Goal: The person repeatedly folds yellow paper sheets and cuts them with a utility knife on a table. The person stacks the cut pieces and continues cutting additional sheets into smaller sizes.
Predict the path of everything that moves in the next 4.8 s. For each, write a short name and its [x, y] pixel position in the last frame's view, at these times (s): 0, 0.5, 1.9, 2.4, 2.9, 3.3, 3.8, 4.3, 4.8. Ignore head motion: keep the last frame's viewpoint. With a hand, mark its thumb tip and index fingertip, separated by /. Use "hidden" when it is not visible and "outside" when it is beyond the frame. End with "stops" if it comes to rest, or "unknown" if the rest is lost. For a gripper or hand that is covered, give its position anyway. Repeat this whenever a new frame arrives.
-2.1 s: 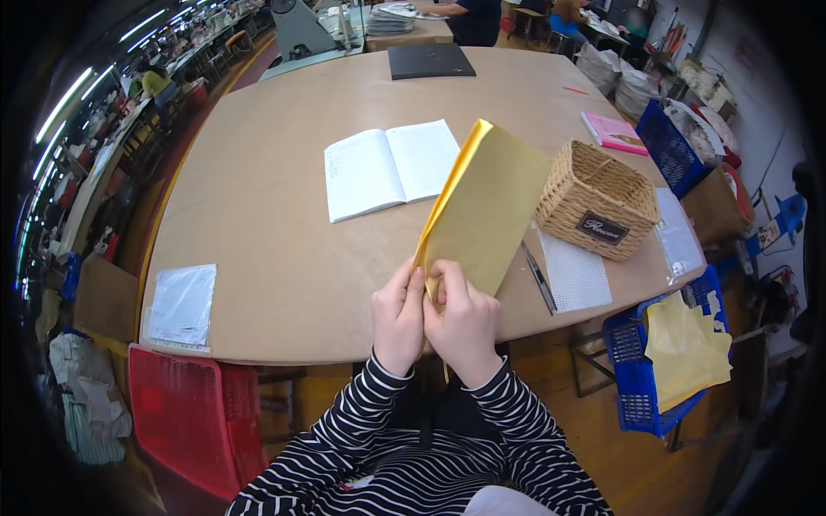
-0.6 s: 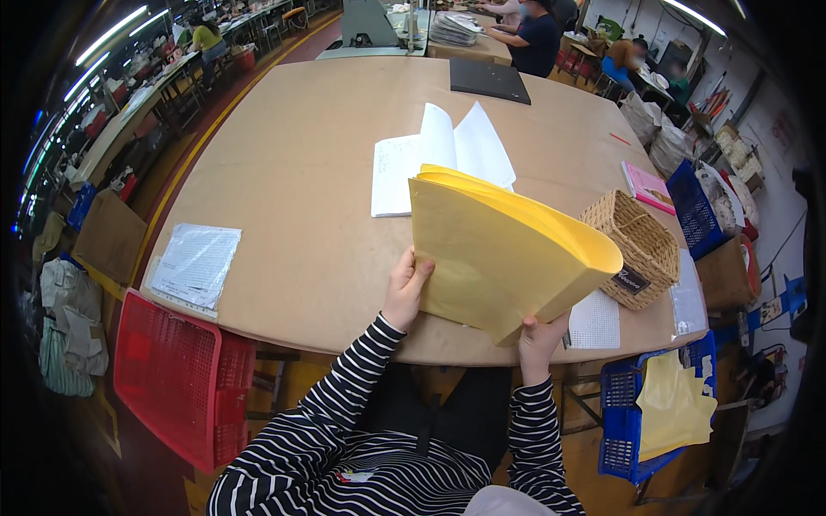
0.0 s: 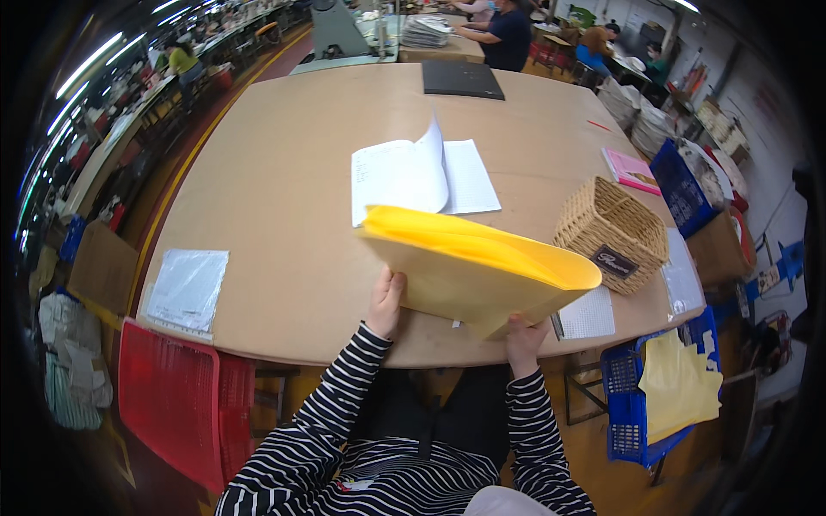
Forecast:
stack of yellow paper sheets: [475, 271] [493, 241] [448, 295] [443, 293] [446, 297] [446, 299] [446, 297] [445, 296] [446, 290]
utility knife: [558, 322] [558, 322] [558, 322] [558, 322] [551, 284] [521, 300] [537, 257] [547, 241] [526, 279]
left hand: [400, 273]/[403, 249] [426, 265]/[432, 251] [403, 298]/[393, 297] [403, 296]/[393, 295] [402, 294]/[395, 289] [402, 295]/[393, 294] [402, 298]/[393, 295] [401, 298]/[391, 295] [402, 291]/[392, 294]
right hand: [505, 313]/[516, 295] [514, 296]/[526, 286] [482, 309]/[495, 288] [496, 255]/[507, 240] [542, 295]/[552, 285] [495, 311]/[492, 303] [512, 276]/[512, 268] [517, 246]/[517, 240] [504, 290]/[504, 285]

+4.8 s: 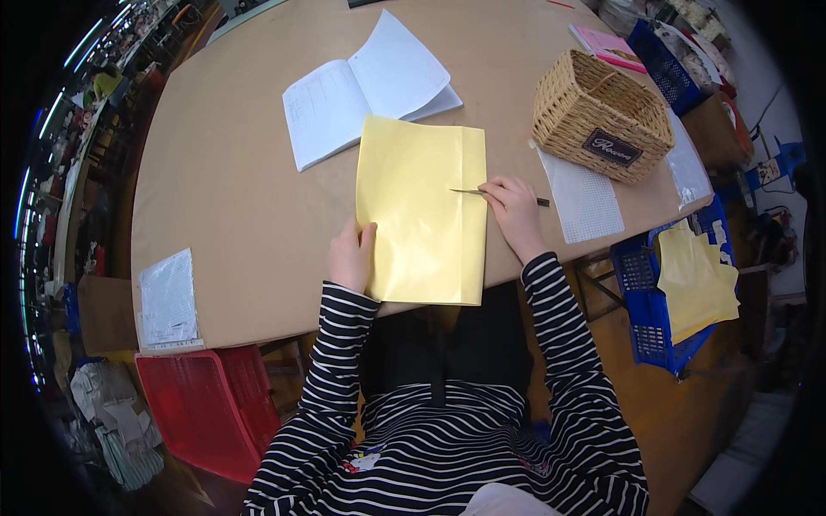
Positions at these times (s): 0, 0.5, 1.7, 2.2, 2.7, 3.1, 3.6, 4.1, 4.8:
stack of yellow paper sheets: [422, 210] [418, 204] [422, 205] [422, 191] [421, 192] [414, 192] [413, 190] [403, 202] [393, 208]
utility knife: [501, 196] [503, 193] [499, 260] [500, 266] [499, 273] [511, 297] [488, 329] [486, 331] [467, 334]
left hand: [373, 225]/[363, 231] [370, 220]/[360, 222] [370, 218]/[359, 226] [369, 206]/[358, 211] [368, 204]/[357, 213] [360, 200]/[362, 198] [358, 203]/[364, 201] [346, 210]/[346, 206] [471, 162]/[465, 146]
right hand: [488, 197]/[486, 190] [494, 196]/[485, 182] [494, 264]/[489, 255] [493, 268]/[490, 259] [493, 280]/[489, 271] [509, 303]/[512, 293] [486, 322]/[485, 313] [481, 317]/[482, 311] [456, 339]/[460, 324]

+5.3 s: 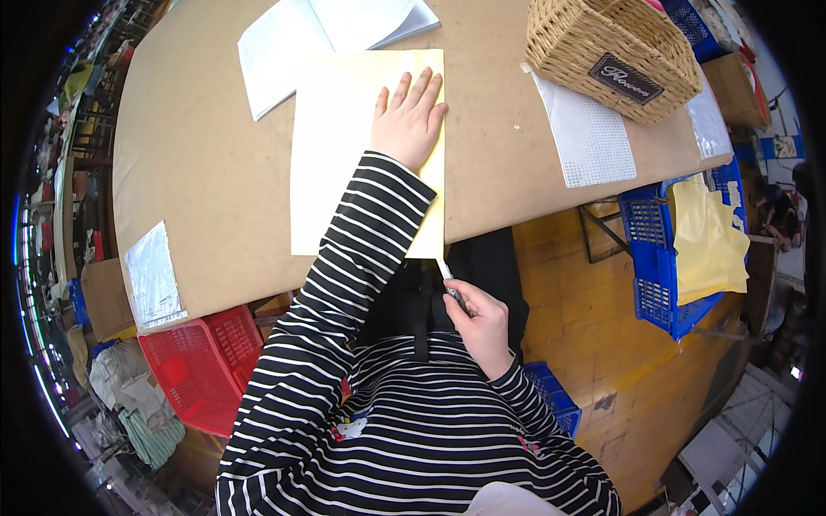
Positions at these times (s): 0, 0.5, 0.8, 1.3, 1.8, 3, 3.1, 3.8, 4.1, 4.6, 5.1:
stack of yellow paper sheets: [359, 148] [358, 148] [360, 148] [361, 147] hidden [372, 200] [372, 201] [367, 186] [368, 207] [371, 205] [374, 203]
utility knife: [456, 295] [462, 290] [465, 280] [467, 271] [461, 240] [465, 275] [466, 276] [468, 246] [467, 275] [468, 269] [472, 241]
right hand: [447, 299]/[448, 282] [453, 296]/[454, 279] [457, 285]/[457, 270] [459, 272]/[457, 259] [453, 243]/[451, 229] [456, 274]/[456, 260] [456, 274]/[456, 261] [457, 242]/[458, 229] [457, 273]/[458, 259] [459, 270]/[460, 258] [465, 238]/[465, 226]

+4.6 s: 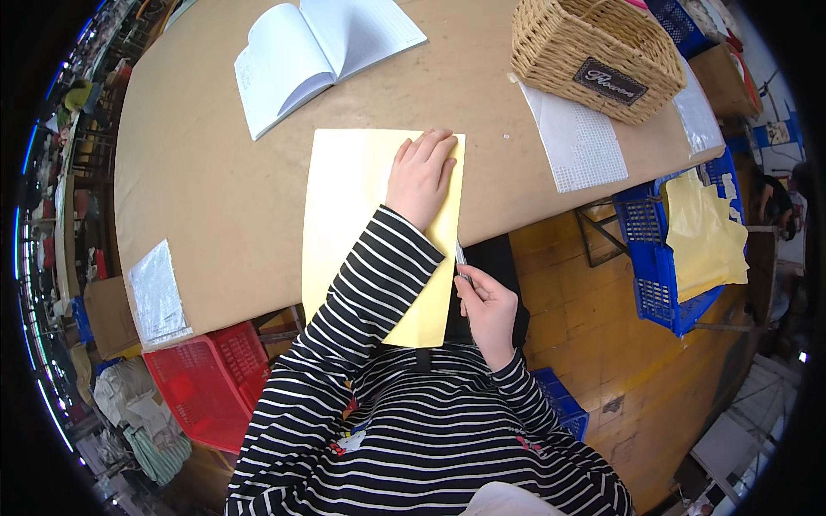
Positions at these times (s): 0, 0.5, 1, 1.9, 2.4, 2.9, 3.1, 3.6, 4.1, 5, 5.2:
stack of yellow paper sheets: [369, 219] [371, 217] [375, 222] [374, 222] [376, 220] [375, 220] [375, 222] [396, 229] [366, 247] [391, 247] [380, 249]
utility knife: [466, 277] [468, 250] [473, 274] [478, 248] [484, 203] [526, 139] stops
left hand: [451, 160]/[453, 141] [443, 158]/[450, 146] [445, 185]/[446, 164] [438, 183]/[439, 169] [434, 178]/[438, 169] [444, 179]/[440, 166] [445, 180]/[440, 167] [447, 249]/[428, 224] [388, 251]/[395, 244] [421, 259]/[423, 239] [432, 267]/[428, 253]
right hand: [457, 280]/[458, 267] [461, 248]/[461, 236] [465, 277]/[465, 263] [470, 249]/[470, 237] [476, 201]/[476, 190] [526, 144]/[533, 125] [526, 230]/[535, 220] [469, 267]/[452, 244] [407, 298]/[404, 249] [438, 297]/[443, 249] [421, 309]/[435, 250]

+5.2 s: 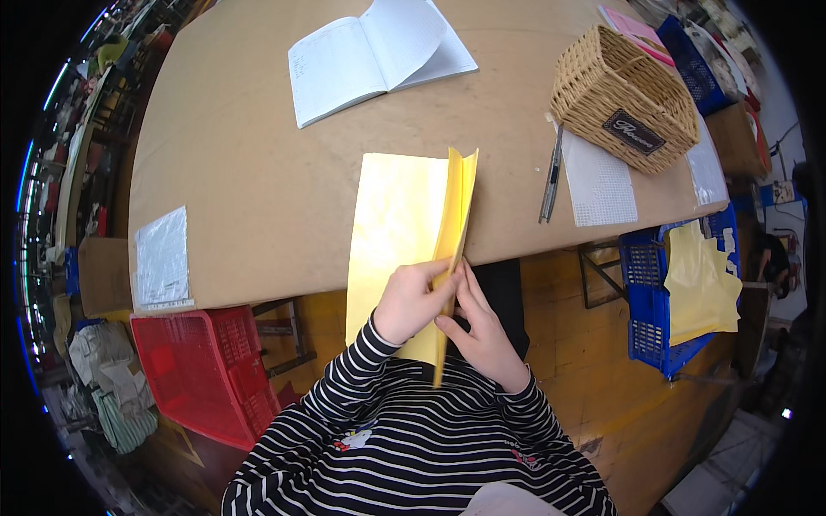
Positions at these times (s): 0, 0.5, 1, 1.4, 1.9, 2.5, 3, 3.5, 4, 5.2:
stack of yellow paper sheets: [408, 253] [411, 252] [428, 255] [436, 257] [438, 256] [445, 258] [450, 258] [445, 257] [477, 167] [458, 202]
stack of yellow paper sheets: hidden hidden hidden hidden hidden hidden hidden [299, 226] [260, 239] [260, 239]
left hand: [456, 277]/[451, 264] [435, 254]/[444, 267] [436, 249]/[444, 261] [438, 244]/[433, 227] [456, 273]/[452, 265] [441, 249]/[444, 267] [442, 249]/[435, 258] [235, 236]/[221, 204] [305, 222]/[287, 182] [372, 220]/[372, 197]
right hand: [440, 314]/[460, 261] [458, 307]/[486, 257] [450, 312]/[482, 256] [476, 297]/[507, 252] [464, 301]/[473, 267] [472, 296]/[470, 280] [473, 296]/[474, 275] [502, 279]/[510, 248] [544, 242]/[552, 211] [522, 252]/[530, 230]

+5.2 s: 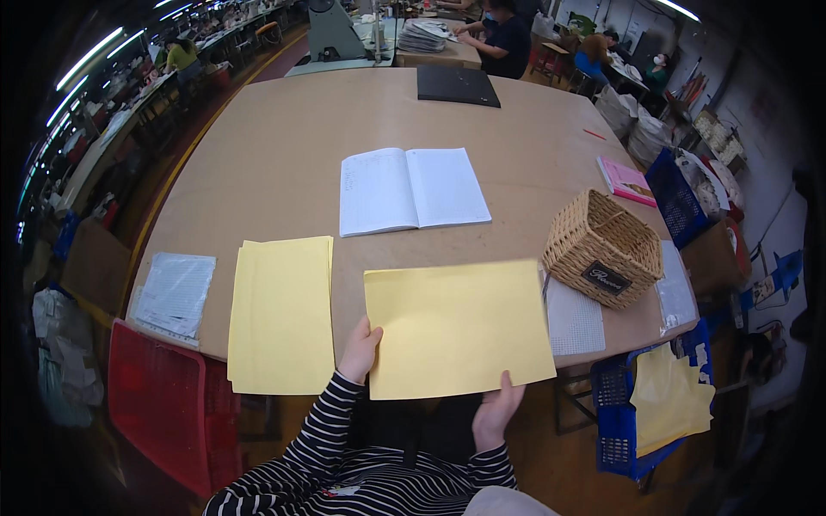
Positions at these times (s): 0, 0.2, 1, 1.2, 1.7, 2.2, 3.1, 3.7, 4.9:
stack of yellow paper sheets: [457, 328] [453, 337] [443, 349] [436, 348] [432, 342] [472, 327] [471, 334] [472, 320] [446, 338]
utility knife: [545, 286] [545, 286] [545, 286] [545, 286] [545, 286] [545, 286] [545, 286] [545, 286] [524, 306]
left hand: [383, 329]/[386, 311] [378, 329]/[382, 313] [381, 339]/[387, 324] [397, 341]/[406, 330] [398, 334]/[408, 325] [416, 320]/[428, 301] [425, 319]/[434, 307] [429, 319]/[435, 309] [412, 331]/[418, 320]
right hand: [504, 372]/[512, 356] [507, 374]/[509, 360] [501, 383]/[504, 366] [447, 402]/[434, 372] [421, 409]/[420, 374] [470, 354]/[479, 337] [481, 352]/[489, 330] [478, 346]/[483, 332] [525, 317]/[530, 308]

